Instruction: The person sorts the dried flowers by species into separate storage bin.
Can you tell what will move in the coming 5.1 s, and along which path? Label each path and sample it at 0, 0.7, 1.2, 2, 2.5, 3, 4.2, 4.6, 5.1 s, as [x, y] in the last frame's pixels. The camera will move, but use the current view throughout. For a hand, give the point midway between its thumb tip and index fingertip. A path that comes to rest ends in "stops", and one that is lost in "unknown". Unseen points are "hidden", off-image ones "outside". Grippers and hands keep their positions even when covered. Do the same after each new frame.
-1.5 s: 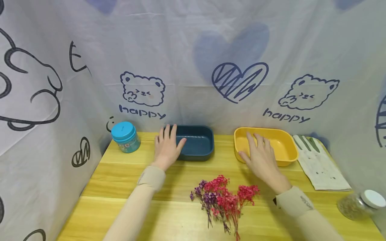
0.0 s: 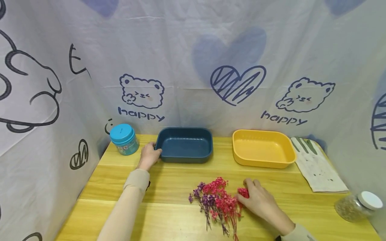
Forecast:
red dried flower sprig: [242, 194] [251, 188] [247, 175] [220, 144] [201, 138] [188, 133] [170, 144] stops
right hand: [236, 186] [242, 182] [239, 168] [214, 140] [196, 133] [185, 130] [177, 132] [194, 129] [212, 141]

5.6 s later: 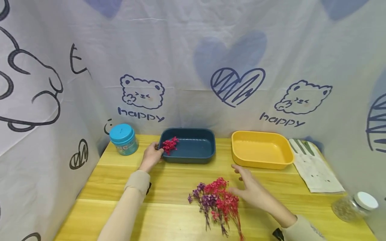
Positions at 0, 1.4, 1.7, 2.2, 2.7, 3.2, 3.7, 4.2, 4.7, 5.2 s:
red dried flower sprig: [229, 204] [234, 204] [242, 192] [243, 173] [226, 148] [210, 135] [196, 132] [187, 140] [185, 140] [189, 144]
right hand: [226, 173] [231, 191] [238, 180] [242, 159] [228, 136] [213, 124] [200, 123] [190, 132] [188, 132] [196, 128]

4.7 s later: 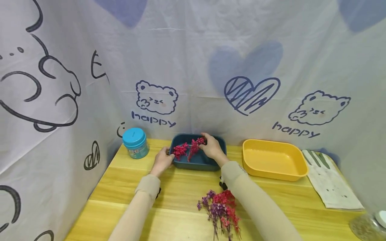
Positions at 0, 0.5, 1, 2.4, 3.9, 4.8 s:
red dried flower sprig: [195, 145] [201, 153] stops
red dried flower sprig: [227, 200] [227, 200] [227, 200] [229, 201] [235, 177] [216, 146]
right hand: [199, 137] [207, 134] [219, 134] [226, 196] [234, 173] [215, 146]

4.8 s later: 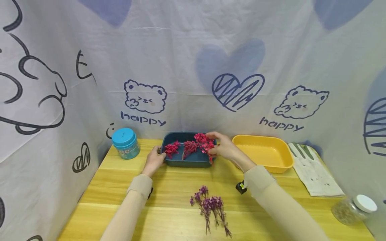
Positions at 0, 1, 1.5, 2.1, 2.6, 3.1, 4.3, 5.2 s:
red dried flower sprig: [206, 143] [203, 144] [199, 144] [194, 145] [198, 145] stops
purple dried flower sprig: [218, 208] [218, 208] [218, 208] [218, 208] [218, 208] [218, 208] [218, 208] [223, 216]
left hand: [164, 148] [164, 148] [164, 149] [164, 149] [164, 148] [165, 139] [232, 201] [222, 218]
right hand: [205, 143] [200, 144] [196, 144] [192, 149] [204, 140] [256, 130] [282, 156] unknown

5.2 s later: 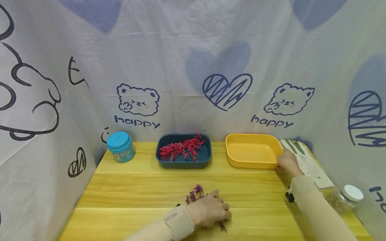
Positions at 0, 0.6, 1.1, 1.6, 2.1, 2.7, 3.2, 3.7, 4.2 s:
purple dried flower sprig: [218, 213] [229, 209] [228, 184] [231, 169] [230, 148] [235, 144] [234, 143] [234, 151] [234, 151]
left hand: [218, 215] [229, 206] [229, 183] [230, 167] [234, 157] [236, 152] [236, 153] [236, 150] [234, 140]

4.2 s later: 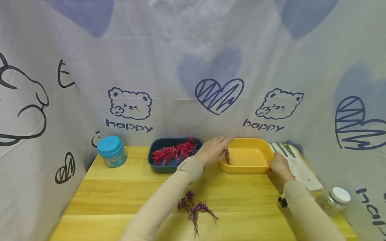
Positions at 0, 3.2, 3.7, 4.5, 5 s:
purple dried flower sprig: [204, 208] [213, 182] [217, 163] [227, 154] [233, 155]
left hand: [226, 144] [212, 180] [216, 162] [225, 153] [229, 154]

